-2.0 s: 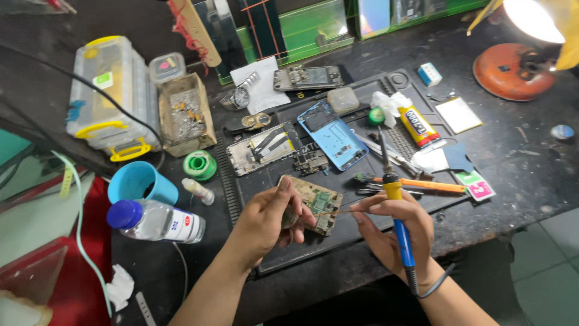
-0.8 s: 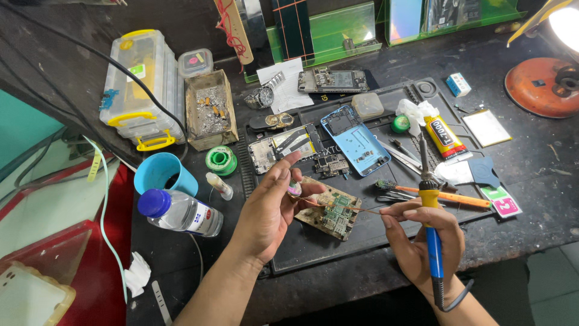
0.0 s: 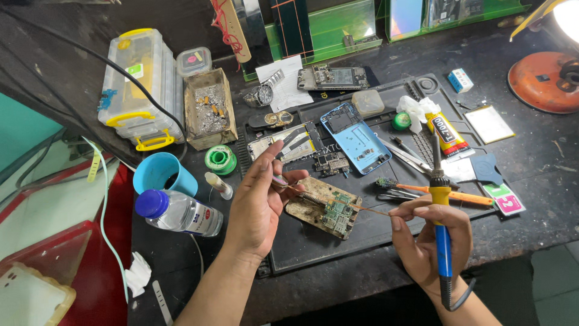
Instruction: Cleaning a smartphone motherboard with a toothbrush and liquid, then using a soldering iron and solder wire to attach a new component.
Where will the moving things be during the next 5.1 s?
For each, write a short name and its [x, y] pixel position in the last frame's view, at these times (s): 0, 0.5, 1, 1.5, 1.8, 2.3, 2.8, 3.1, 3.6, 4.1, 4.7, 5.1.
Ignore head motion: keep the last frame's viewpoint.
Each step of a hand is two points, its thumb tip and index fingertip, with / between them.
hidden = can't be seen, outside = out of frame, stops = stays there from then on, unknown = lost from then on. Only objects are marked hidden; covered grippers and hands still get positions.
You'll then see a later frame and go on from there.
blue and yellow soldering iron: [441, 210] [443, 209] [437, 208] [442, 207] [406, 209] [381, 208] [371, 194] [357, 204] [354, 222] [364, 213] [378, 197] [445, 204]
small spool of copper desoldering wick: [280, 182] [277, 180] [281, 180] [287, 183] [306, 204] [314, 202] [291, 197] [283, 193] [243, 187] [288, 227] [310, 235] [298, 218]
left hand: [268, 163]/[280, 142] [262, 160]/[274, 170] [274, 167]/[278, 170] [280, 176]/[287, 175] [314, 204]/[308, 203] [325, 209]/[316, 203] [290, 201]/[300, 185] [280, 195]/[287, 183] [225, 187]/[231, 180] [305, 216]/[315, 226] [328, 226]/[327, 226] [325, 221]/[316, 230]
right hand: [400, 219]/[425, 215] [402, 220]/[427, 216] [396, 218]/[421, 214] [399, 216]/[425, 209] [350, 229]/[389, 225] [331, 223]/[361, 220] [328, 214]/[361, 205] [324, 229]/[345, 211] [305, 242]/[345, 235] [339, 232]/[341, 219] [345, 226]/[367, 210] [480, 213]/[428, 186]

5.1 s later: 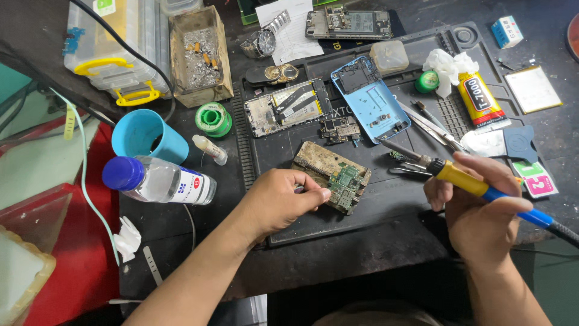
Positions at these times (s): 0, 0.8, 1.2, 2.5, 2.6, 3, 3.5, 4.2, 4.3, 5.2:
blue and yellow soldering iron: [475, 186] [440, 191] [432, 197] [425, 212] [425, 213] [424, 214] [425, 215] [432, 216] [432, 217] [423, 220]
small spool of copper desoldering wick: [299, 189] [305, 180] [307, 181] hidden hidden [306, 187] [308, 187] stops
right hand: [523, 201]/[455, 162] [422, 187]/[435, 187] [410, 197]/[420, 193] [400, 215]/[408, 204] [397, 217]/[408, 205] [397, 217]/[409, 207] [398, 216]/[410, 209] [404, 216]/[416, 207] [404, 216]/[415, 208] [397, 218]/[410, 217]

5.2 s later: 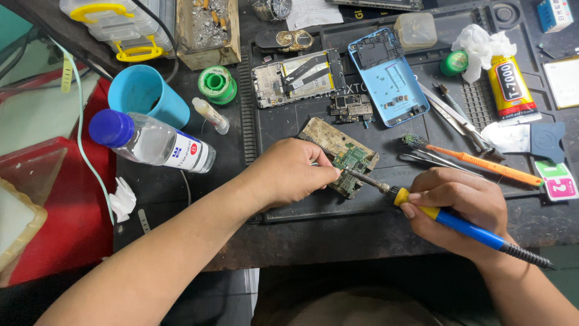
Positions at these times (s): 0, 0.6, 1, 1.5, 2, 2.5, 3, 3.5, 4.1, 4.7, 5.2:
blue and yellow soldering iron: [431, 211] [429, 210] [430, 211] [431, 211] [431, 211] [432, 211] [432, 211] [432, 213] [432, 213] [433, 211] [455, 207]
small spool of copper desoldering wick: [315, 164] [314, 167] [313, 167] [313, 165] [313, 168] [313, 167] [309, 167] [299, 166] [305, 181] [303, 184] [293, 179]
left hand: [335, 175]/[325, 186] [332, 178]/[324, 190] [335, 176]/[323, 190] [333, 175]/[323, 186] [335, 176]/[325, 188] [336, 176]/[325, 187] [338, 172]/[324, 187] [324, 154]/[321, 156] [328, 181]/[311, 194] [327, 183]/[308, 199] [322, 176]/[312, 188]
right hand: [403, 206]/[418, 206] [402, 208]/[418, 206] [402, 207]/[419, 204] [402, 207]/[422, 206] [402, 207]/[420, 204] [402, 206]/[425, 206] [402, 207]/[423, 205] [403, 208]/[420, 204] [403, 209]/[421, 209] [403, 209]/[421, 203] [428, 200]/[447, 200]

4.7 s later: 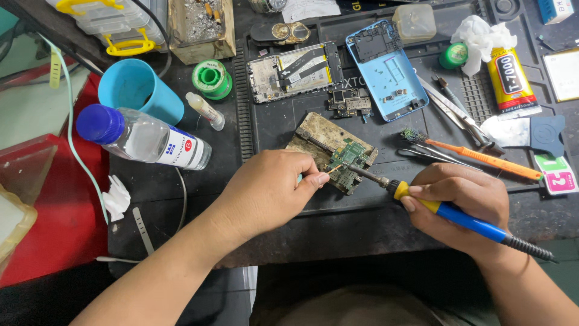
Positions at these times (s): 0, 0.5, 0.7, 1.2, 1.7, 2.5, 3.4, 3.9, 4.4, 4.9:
blue and yellow soldering iron: [432, 205] [453, 200] [469, 196] [440, 208] [438, 211] [428, 211] [427, 211] [427, 213] [431, 212] [423, 220]
left hand: [324, 177]/[305, 194] [319, 170]/[309, 183] [327, 170]/[319, 182] [334, 167]/[326, 188] [328, 174]/[321, 191] [327, 177]/[320, 194] stops
right hand: [401, 202]/[419, 197] [426, 193]/[445, 192] [448, 185]/[469, 186] [409, 203]/[422, 195] [408, 204]/[424, 199] [399, 205]/[413, 202] [400, 204]/[414, 204] [402, 207]/[413, 203] [404, 204]/[415, 200] [400, 214]/[411, 209]

